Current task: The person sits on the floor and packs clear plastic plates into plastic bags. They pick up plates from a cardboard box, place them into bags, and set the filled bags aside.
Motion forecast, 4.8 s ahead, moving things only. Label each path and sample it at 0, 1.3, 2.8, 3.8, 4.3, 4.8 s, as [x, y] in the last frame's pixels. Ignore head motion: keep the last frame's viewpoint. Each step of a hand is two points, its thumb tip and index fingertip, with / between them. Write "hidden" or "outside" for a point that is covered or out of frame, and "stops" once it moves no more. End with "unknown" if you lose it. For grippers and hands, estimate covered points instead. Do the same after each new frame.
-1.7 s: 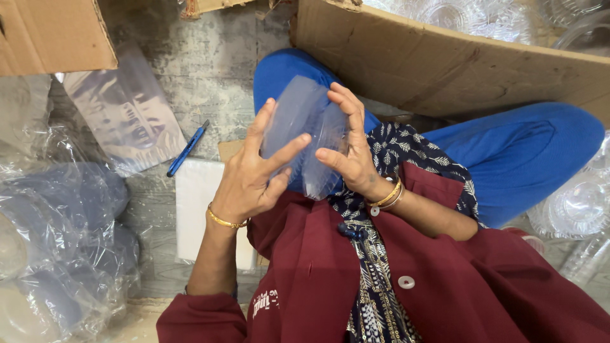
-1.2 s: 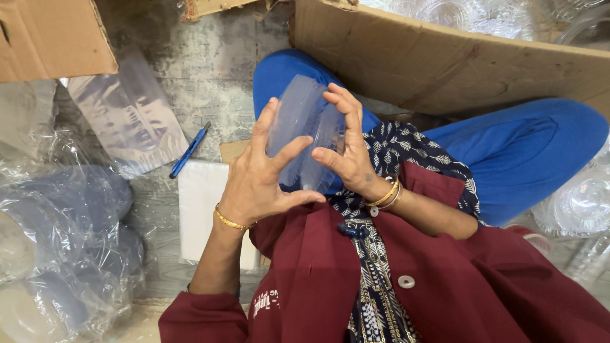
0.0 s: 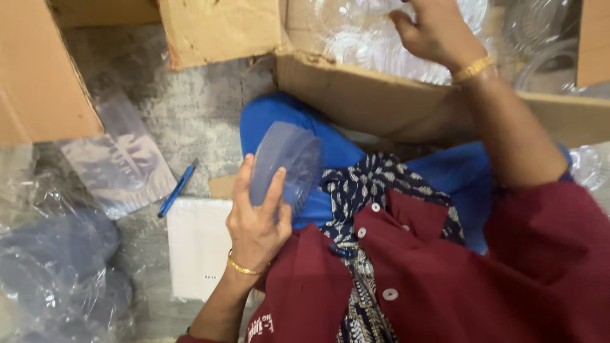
stack of clear plastic plates: [286, 169] [276, 146] [285, 176] [276, 202] stops
left hand: [278, 199]/[282, 167] [232, 143]/[234, 121] [267, 179]/[250, 146] [178, 178]/[154, 167] unknown
right hand: [388, 24]/[383, 1] [307, 121]/[315, 92] [302, 159]/[311, 125] [498, 214]/[510, 204] [474, 198]/[512, 186] [415, 200]/[449, 177]

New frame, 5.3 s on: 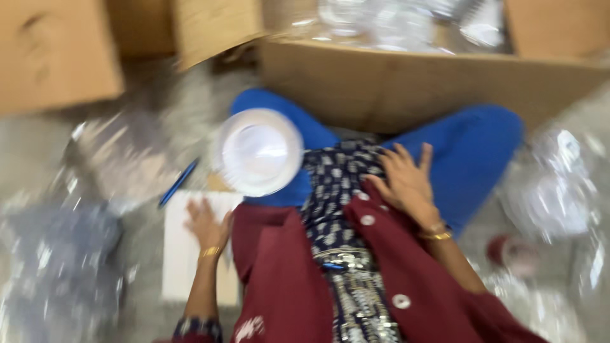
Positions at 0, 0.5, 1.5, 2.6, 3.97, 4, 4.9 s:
clear plastic bag: hidden hidden [127, 151] [122, 144] [128, 134] [128, 133] [117, 146]
left hand: [232, 209]/[201, 194] [203, 202]/[180, 194] [133, 158]/[127, 155] [117, 143]/[115, 148] [89, 124]/[93, 135] [88, 124]/[91, 135] [71, 130]/[67, 139]
right hand: [370, 178]/[384, 155] [381, 166]/[391, 144] [369, 166]/[381, 145] stops

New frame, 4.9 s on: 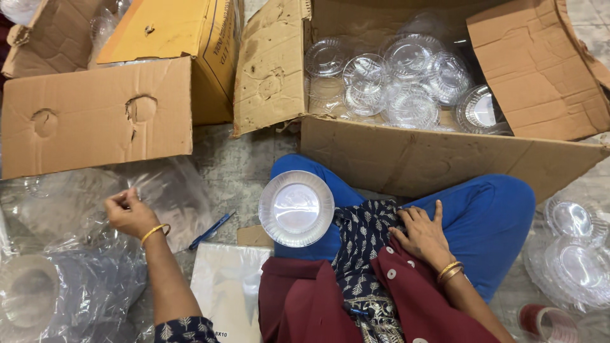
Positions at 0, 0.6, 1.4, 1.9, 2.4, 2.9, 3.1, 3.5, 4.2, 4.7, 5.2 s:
clear plastic bag: [167, 200] [174, 203] [185, 201] [219, 177] [288, 192] [373, 210] [398, 185] [362, 157] [342, 140] [334, 150] [409, 151]
left hand: [133, 184]/[129, 191] [154, 176]/[148, 183] [100, 221]/[88, 226] [124, 211]/[125, 215] [288, 215]/[253, 197] [351, 203]/[353, 201] [357, 195]/[359, 192] [354, 214]/[357, 210] [320, 115]/[340, 96] [324, 120]/[342, 98] [287, 199]/[266, 176]
right hand: [391, 228]/[400, 210] [351, 216]/[348, 196] [258, 181]/[259, 178] [304, 153]/[303, 169] [346, 170]/[352, 182] [397, 185]/[410, 197] [405, 180]/[416, 185] [410, 185]/[398, 169] [342, 211]/[315, 194] [334, 229]/[317, 213] [406, 201]/[396, 156]

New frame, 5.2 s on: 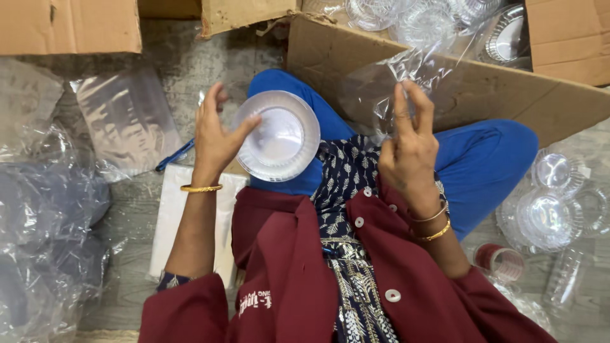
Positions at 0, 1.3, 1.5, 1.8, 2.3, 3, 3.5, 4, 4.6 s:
stack of clear plastic plates: [276, 135] [286, 164] [281, 157] [259, 158] [260, 138] [276, 147] [279, 141] [273, 152] [272, 143]
clear plastic bag: [415, 76] [337, 102] [340, 98] [336, 102] [327, 88] [319, 82] [291, 84] [271, 74] [297, 75]
left hand: [262, 122]/[239, 91] [278, 178]/[251, 154] [273, 174]/[250, 147] [254, 177]/[242, 150] [254, 166]/[205, 145] [267, 164]/[252, 125] [270, 159]/[253, 130] [265, 164]/[241, 129] [265, 158]/[239, 139]
right hand: [397, 137]/[398, 81] [305, 164]/[313, 133] [298, 163]/[311, 125] [323, 137]/[317, 118] [328, 143]/[300, 104] [305, 149]/[271, 125] [317, 126]/[300, 126] [325, 130]/[320, 125] [320, 141]/[320, 135]

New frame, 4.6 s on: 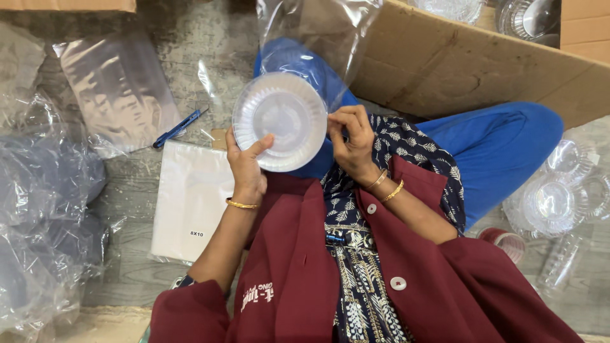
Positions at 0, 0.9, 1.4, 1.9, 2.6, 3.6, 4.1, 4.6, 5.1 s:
stack of clear plastic plates: [279, 122] [289, 119] [302, 126] [302, 132] [296, 145] [300, 166] [305, 158] [291, 148] [302, 123]
clear plastic bag: [310, 48] [342, 50] [321, 46] [320, 37] [304, 54] [313, 79] [321, 88] [346, 88] [376, 112]
left hand: [272, 139]/[244, 117] [286, 141]/[253, 131] [256, 96]/[246, 77] [323, 80]/[314, 59] [247, 107]/[250, 102] [269, 163]/[246, 153] [274, 158]/[244, 147] [279, 157]/[241, 138] [287, 134]/[253, 111]
right hand: [332, 122]/[332, 116] [328, 133]/[330, 126] [335, 118]/[358, 90] [333, 93]/[340, 90] [337, 110]/[337, 105] [346, 149]/[347, 146] [357, 154]/[357, 152] [336, 165]/[340, 160] [324, 173]/[314, 160]

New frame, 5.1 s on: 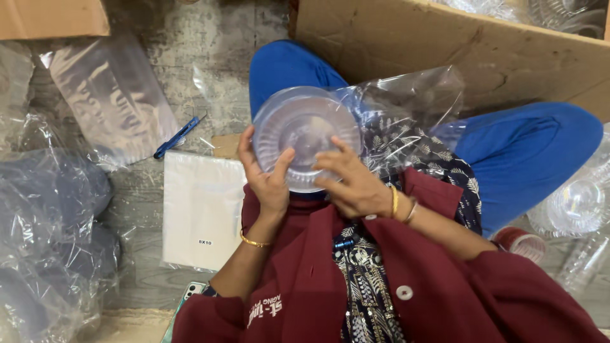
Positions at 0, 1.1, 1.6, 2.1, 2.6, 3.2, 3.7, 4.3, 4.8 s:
stack of clear plastic plates: [305, 138] [345, 131] [354, 111] [375, 86] [346, 123] [317, 117] [314, 116] [322, 148] [356, 174]
clear plastic bag: [386, 124] [362, 145] [360, 133] [374, 110] [351, 145] [336, 144] [340, 142] [342, 160] [359, 171]
left hand: [290, 151]/[252, 127] [329, 145]/[296, 78] [339, 161]/[304, 105] [330, 165]/[329, 162] [304, 123]/[287, 79] [282, 122]/[258, 74] [283, 129]/[250, 87] [290, 153]/[279, 90] [334, 181]/[353, 141]
right hand: [331, 188]/[319, 177] [362, 123]/[367, 77] [378, 114]/[370, 85] [404, 97]/[392, 65] [370, 126]/[385, 79] [369, 181]/[387, 149] [360, 175]/[370, 169] [396, 149]/[404, 159] [363, 129]/[356, 127]

